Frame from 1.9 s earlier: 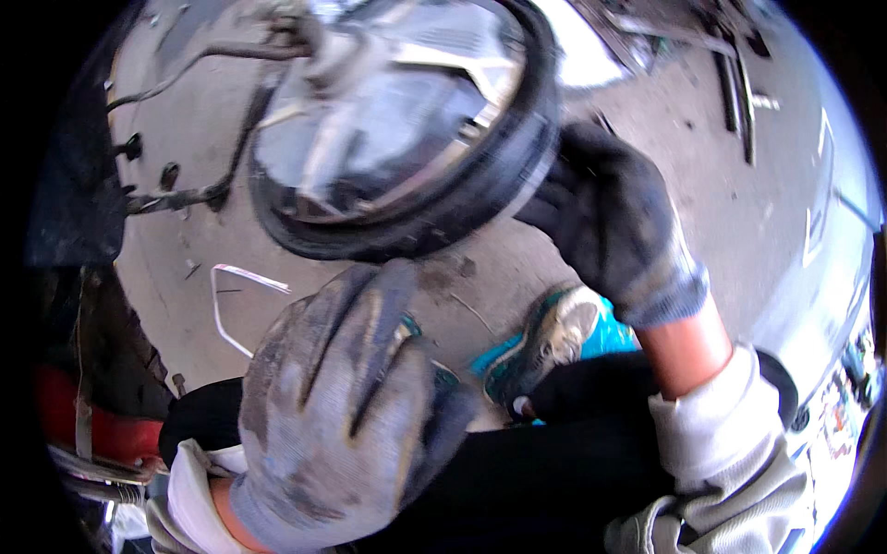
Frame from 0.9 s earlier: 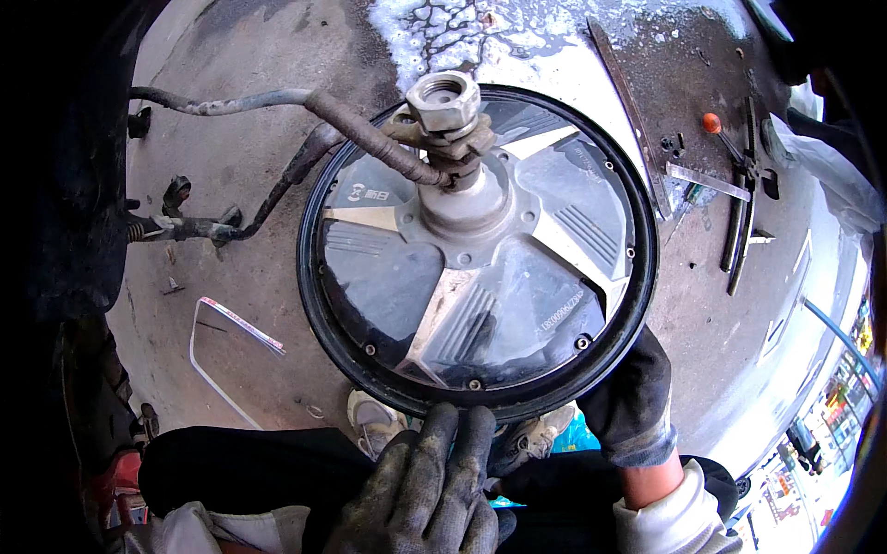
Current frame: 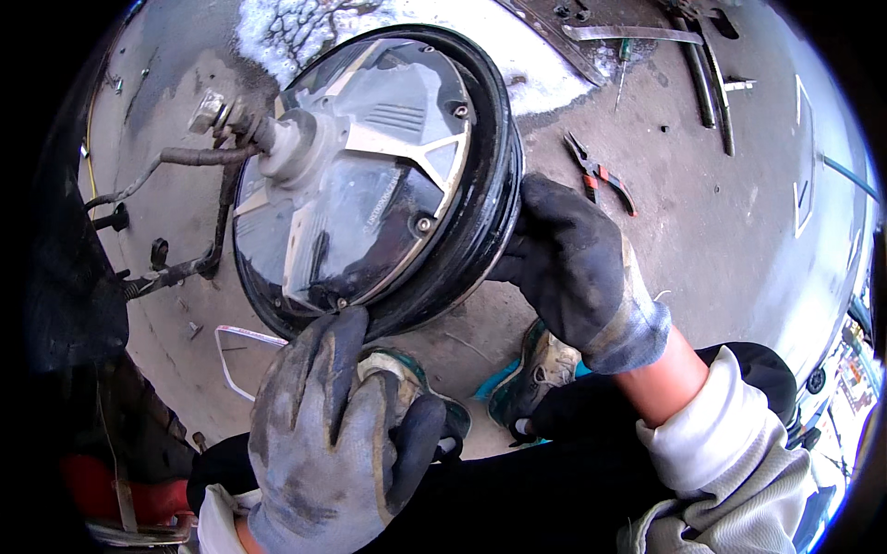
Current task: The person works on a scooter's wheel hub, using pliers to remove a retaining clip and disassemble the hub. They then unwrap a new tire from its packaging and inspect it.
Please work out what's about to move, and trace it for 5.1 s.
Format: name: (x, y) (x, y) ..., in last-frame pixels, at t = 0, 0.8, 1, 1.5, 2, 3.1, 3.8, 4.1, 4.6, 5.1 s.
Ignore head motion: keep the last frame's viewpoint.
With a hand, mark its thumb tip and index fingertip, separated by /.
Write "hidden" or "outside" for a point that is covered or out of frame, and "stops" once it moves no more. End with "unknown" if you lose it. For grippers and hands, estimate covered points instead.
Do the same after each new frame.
black and silver scooter wheel hub: (377, 183) (365, 185) (359, 183) (354, 188) (366, 177) (347, 171) (376, 167) (360, 142) (287, 39) (342, 62)
left hand: (407, 415)/(378, 382) (424, 410)/(386, 383) (414, 408)/(376, 379) (413, 416)/(374, 385) (428, 418)/(384, 407) (441, 459)/(429, 425) (413, 374)/(372, 298) (378, 336)/(325, 269) (225, 106)/(176, 9) (281, 162)/(185, 13)
right hand: (526, 187)/(486, 189) (551, 192)/(500, 187) (549, 191)/(504, 185) (560, 183)/(510, 172) (574, 172)/(541, 166) (475, 308)/(458, 242) (477, 323)/(462, 305) (438, 270)/(449, 280) (388, 247)/(293, 173) (372, 180)/(382, 103)

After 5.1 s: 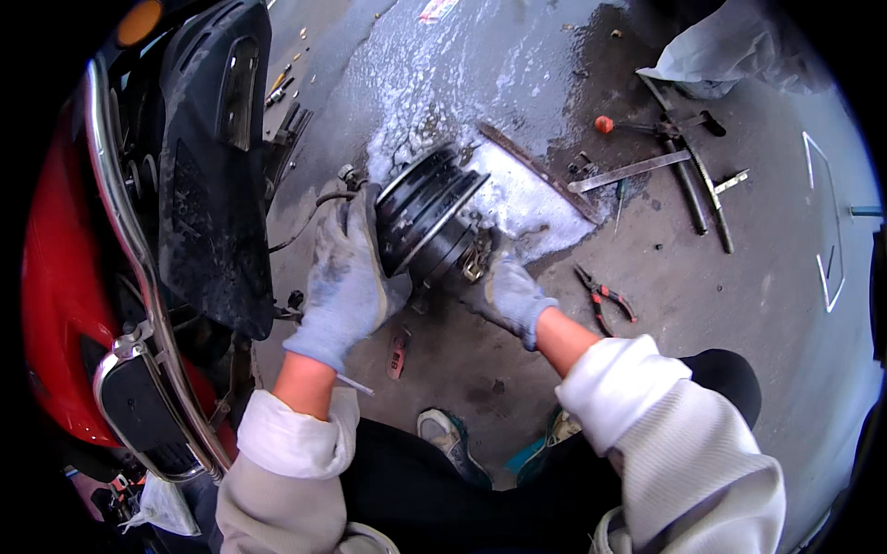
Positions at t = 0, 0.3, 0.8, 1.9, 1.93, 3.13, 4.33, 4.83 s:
black and silver scooter wheel hub: (430, 224) (434, 223) (419, 272) (410, 263) (410, 263) (400, 264) (426, 261) (435, 273)
left hand: (397, 272)/(354, 187) (401, 246)/(362, 172) (368, 269)/(345, 201) (395, 272)/(353, 208) (397, 274)/(352, 209) (399, 269)/(359, 203) (410, 275)/(351, 207) (433, 293)/(370, 233)
right hand: (444, 290)/(454, 244) (449, 265)/(460, 238) (451, 289)/(466, 275) (401, 242)/(416, 201) (405, 252)/(417, 214) (416, 247)/(429, 240) (413, 144)/(437, 154) (375, 224)/(374, 213)

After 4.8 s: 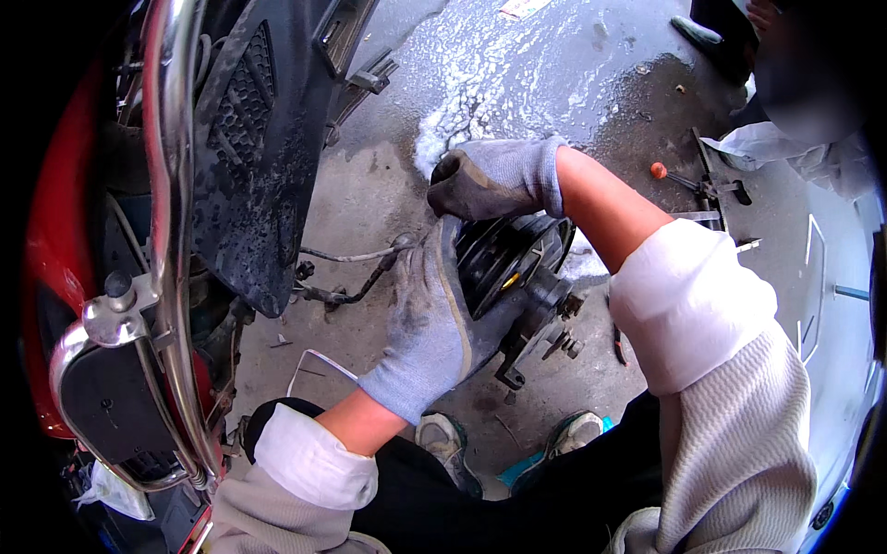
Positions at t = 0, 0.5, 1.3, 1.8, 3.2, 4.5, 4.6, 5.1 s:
black and silver scooter wheel hub: (510, 277) (505, 275) (495, 271) (485, 276) (457, 308) (466, 266) stops
left hand: (505, 299)/(457, 218) (501, 300)/(470, 214) (487, 296)/(461, 208) (493, 272)/(449, 200) (393, 201)/(422, 197) (359, 244)/(369, 258) (387, 303)/(392, 317) (436, 465)/(445, 449)
right hand: (446, 207)/(443, 194) (529, 268)/(555, 244) (507, 266)/(524, 258) (535, 226)/(543, 233) (533, 295)/(486, 304) outside outside outside

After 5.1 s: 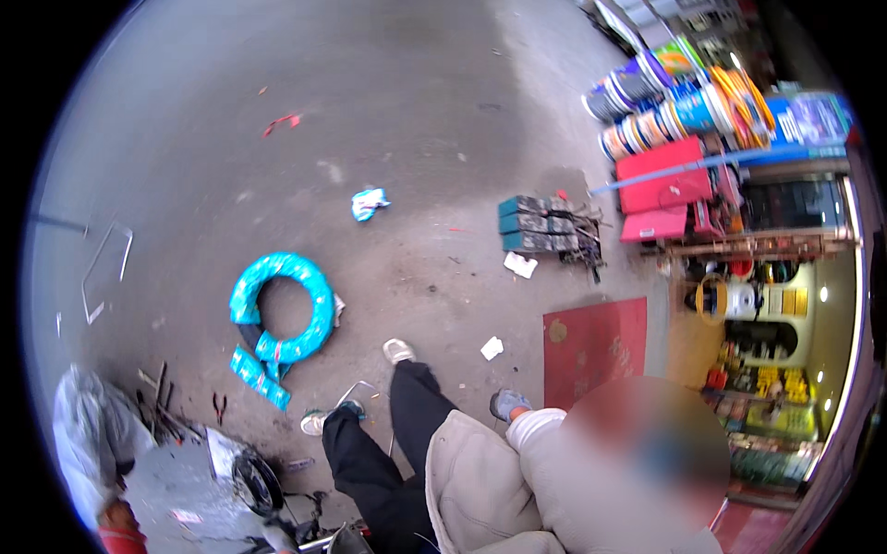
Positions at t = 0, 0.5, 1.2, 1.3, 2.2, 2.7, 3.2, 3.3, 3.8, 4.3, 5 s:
new tire in turquoise wrapping: (283, 307) (283, 307) (283, 307) (283, 307) (283, 307) (283, 307) (283, 307) (283, 307) (283, 307) (283, 307) (292, 292)
large metal scissors: hidden hidden hidden hidden (601, 258) (608, 262) (568, 257) (526, 249) (316, 309) (322, 279) (329, 251)
left hand: (268, 493)/(268, 489) (321, 394)/(323, 396) (405, 222)/(385, 240) (401, 249)/(382, 269) (503, 375)/(497, 393) (470, 482)/(469, 491) (432, 385)/(427, 384) (414, 355)/(409, 353) (335, 323)/(338, 321) (314, 345)/(316, 351) (279, 333)/(282, 324)
right hand: (493, 400)/(498, 400) (538, 346)/(536, 351) (583, 316)/(580, 324) (573, 325)/(576, 326) (605, 256)/(606, 255) (621, 258)/(622, 261) (583, 234)/(580, 235) (545, 230)/(546, 233) (341, 291)/(331, 302) (323, 266)/(328, 271) (328, 268)/(336, 259)

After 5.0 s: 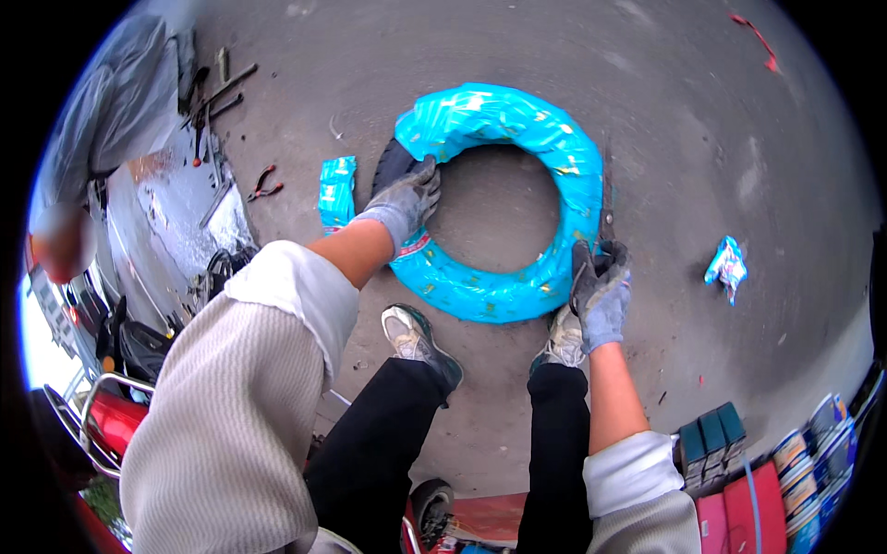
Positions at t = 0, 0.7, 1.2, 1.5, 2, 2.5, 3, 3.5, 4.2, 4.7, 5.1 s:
new tire in turquoise wrapping: (491, 202) (482, 220) (471, 272) (515, 258) (480, 257) (470, 377) (435, 392) (414, 397) (430, 399) (475, 406) (391, 390)
large metal scissors: (607, 229) (627, 246) (597, 287) (649, 421) (587, 393) (585, 449) (596, 384) (584, 382) (548, 350) (608, 361) (499, 319)
left hand: (403, 215)/(422, 202) (374, 182)/(351, 178) (430, 372)/(433, 347) (484, 316)/(487, 305) (491, 367)/(487, 326) (541, 450)/(531, 416) (522, 471)/(500, 426) (462, 459)/(465, 420) (517, 432)/(484, 397) (507, 449)/(505, 414) (415, 455)/(425, 420)
right hand: (577, 247)/(597, 247) (606, 235)/(594, 234) (591, 316)/(593, 299) (629, 453)/(622, 442) (585, 433)/(578, 421) (608, 446)/(559, 474) (591, 415)/(628, 403) (567, 399)/(590, 385) (555, 359)/(577, 343) (613, 377)/(635, 361) (486, 335)/(515, 356)

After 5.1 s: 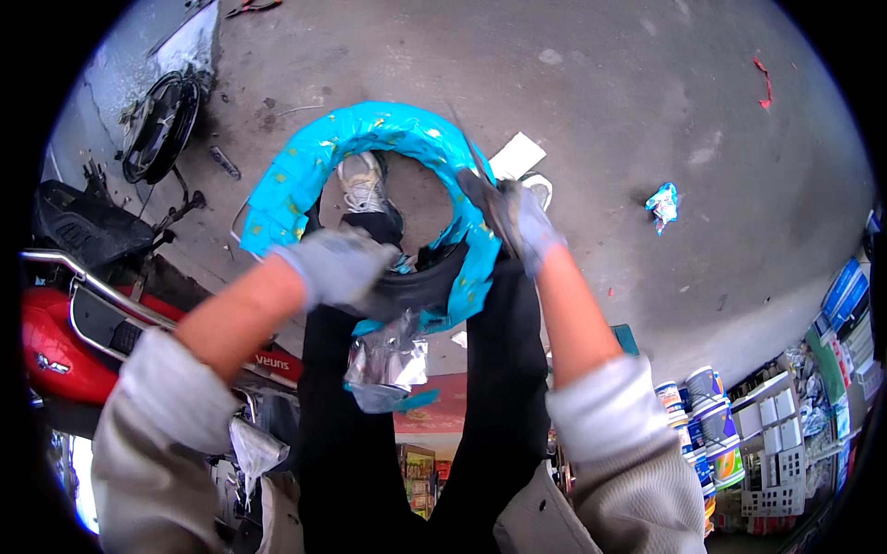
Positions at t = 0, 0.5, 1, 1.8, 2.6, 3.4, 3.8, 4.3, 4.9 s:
new tire in turquoise wrapping: (377, 211) (379, 212) (382, 211) (384, 203) (420, 224) (482, 240) (410, 235) (443, 237) (438, 235)
large metal scissors: (485, 173) (456, 315) (476, 252) (485, 200) (532, 233) (586, 265) (525, 218) (549, 333) (546, 289)
left hand: (375, 297)/(388, 259) (398, 283)/(401, 265) (396, 278)/(400, 257) (432, 262)/(422, 225) (403, 258)/(412, 235) (551, 297)/(527, 283) (427, 266)/(407, 265) (485, 277)/(469, 275) (462, 285)/(456, 280)
right hand: (475, 181)/(484, 214) (478, 310)/(432, 339) (454, 263)/(498, 269) (494, 204)/(503, 194) (523, 244)/(553, 231) (588, 276)/(605, 273) (513, 241)/(523, 263) (586, 321)/(526, 347) (526, 304)/(551, 308)

